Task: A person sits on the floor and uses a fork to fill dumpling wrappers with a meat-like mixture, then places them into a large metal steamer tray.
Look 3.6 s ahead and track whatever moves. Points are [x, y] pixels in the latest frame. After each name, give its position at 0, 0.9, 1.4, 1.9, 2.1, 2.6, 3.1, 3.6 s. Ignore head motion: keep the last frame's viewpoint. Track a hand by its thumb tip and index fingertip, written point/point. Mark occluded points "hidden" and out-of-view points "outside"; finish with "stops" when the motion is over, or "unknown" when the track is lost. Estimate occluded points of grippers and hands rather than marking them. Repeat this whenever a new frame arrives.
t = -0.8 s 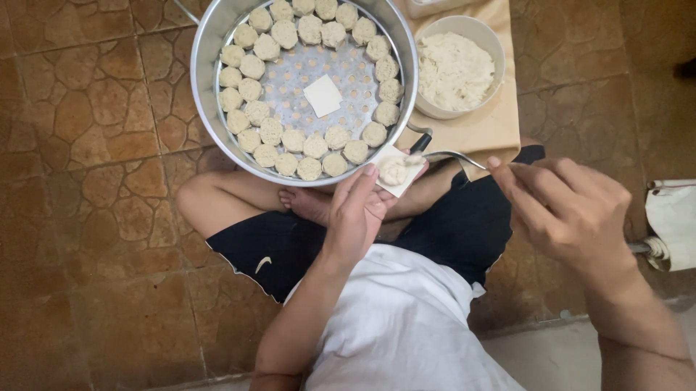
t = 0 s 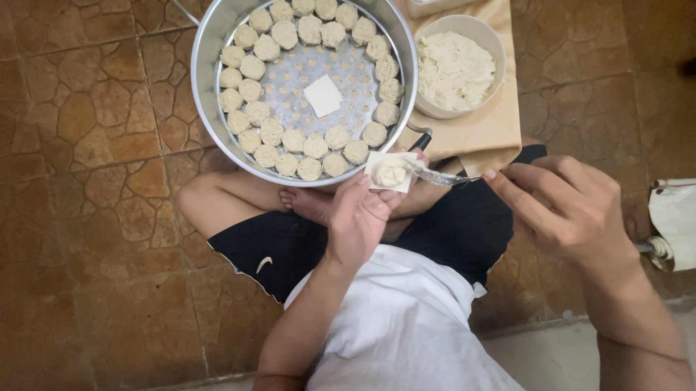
metal fork: [465, 180] [472, 162] [471, 164] [468, 181] [463, 182] [471, 167] [472, 162] [474, 170]
square dumpling wrapper with filling: [390, 172] [395, 170] [398, 172] [394, 176] [389, 173] [398, 175] [405, 180] [398, 178]
left hand: [371, 178]/[401, 151] [377, 164]/[402, 148] [380, 167]/[402, 143] [381, 169]/[413, 155] [373, 165]/[402, 146] [379, 167]/[397, 152] [384, 177]/[405, 156] [377, 169]/[402, 147]
right hand: [512, 177]/[489, 171] [519, 168]/[490, 165] [523, 175]/[493, 166] [518, 174]/[494, 170] [512, 174]/[486, 173] [519, 164]/[486, 162] [514, 166]/[498, 168] [529, 175]/[497, 171]

